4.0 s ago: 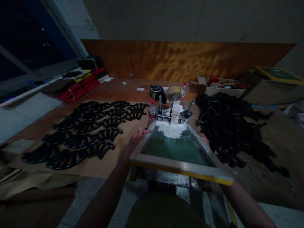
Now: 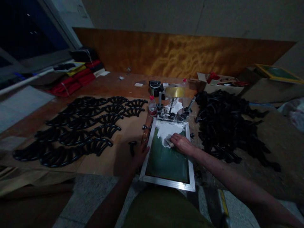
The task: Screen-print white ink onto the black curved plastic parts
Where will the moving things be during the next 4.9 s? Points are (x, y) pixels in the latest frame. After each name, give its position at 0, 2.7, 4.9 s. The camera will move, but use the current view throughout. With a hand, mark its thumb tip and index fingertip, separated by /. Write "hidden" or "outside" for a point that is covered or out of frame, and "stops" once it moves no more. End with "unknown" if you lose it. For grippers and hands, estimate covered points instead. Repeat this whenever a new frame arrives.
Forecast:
aluminium screen-printing frame with green mesh: (168, 153) (170, 154) (181, 122)
small wooden squeegee: (170, 142) (177, 115) (177, 115)
left hand: (149, 147)/(149, 141) (147, 141)/(149, 138) unknown
right hand: (175, 142)/(171, 142) (193, 129)/(191, 123) (195, 149)/(193, 147)

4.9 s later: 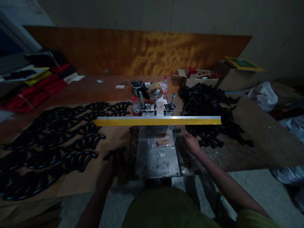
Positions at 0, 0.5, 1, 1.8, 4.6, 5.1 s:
aluminium screen-printing frame with green mesh: (159, 119) (159, 119) (162, 147) (158, 152) hidden (159, 152)
small wooden squeegee: (160, 108) (160, 108) (160, 108) (157, 137) (160, 108) (160, 117)
black curved plastic part: (183, 139) (163, 136) hidden hidden hidden hidden
right hand: (184, 142)/(181, 141) (167, 139)/(165, 137) (178, 128)/(176, 124) (163, 138)/(160, 139) (161, 142)/(157, 138) (167, 121)/(164, 113)

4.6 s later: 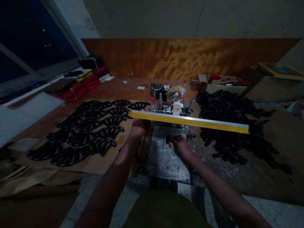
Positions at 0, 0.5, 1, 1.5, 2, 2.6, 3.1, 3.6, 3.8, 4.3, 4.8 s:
aluminium screen-printing frame with green mesh: hidden (170, 154) (171, 154) (171, 156) (189, 120) (192, 113) stops
small wooden squeegee: (177, 110) (175, 119) (173, 143) (173, 123) (176, 110) stops
bunch of black curved plastic parts: (126, 151) (126, 151) (126, 151) (126, 151) (126, 151) (126, 151) (121, 154) (122, 152) (122, 152) (115, 150) (114, 147)
black curved plastic part: (171, 140) hidden hidden hidden (174, 139) (133, 146) hidden hidden hidden hidden hidden
right hand: (174, 144)/(170, 140) (182, 124)/(180, 116) (177, 143)/(173, 143) (175, 128)/(171, 122) (183, 138)/(182, 134) (177, 141)/(174, 141) (132, 154)/(134, 148) (133, 153)/(135, 145) (132, 155)/(135, 147) (132, 158)/(130, 150) (128, 156)/(123, 154)

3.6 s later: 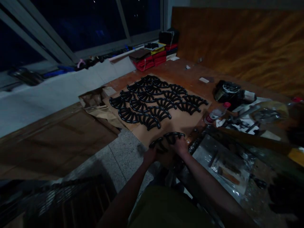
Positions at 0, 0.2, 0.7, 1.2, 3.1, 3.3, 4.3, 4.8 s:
aluminium screen-printing frame with green mesh: (271, 151) (271, 151) (271, 151) (271, 151) (271, 151) (271, 151) (271, 151) (248, 152)
bunch of black curved plastic parts: (166, 141) (167, 141) (167, 139) (168, 137) (239, 147) stops
black curved plastic part: hidden hidden hidden hidden outside outside (255, 186) (226, 172)
left hand: (158, 151)/(158, 149) (158, 146)/(159, 146) (163, 149)/(163, 145) (163, 146)/(164, 143) unknown
right hand: (171, 145)/(175, 139) (170, 146)/(174, 140) (170, 149)/(170, 141) (168, 146)/(163, 140) outside outside (255, 192)/(253, 185) (219, 172)/(221, 159)

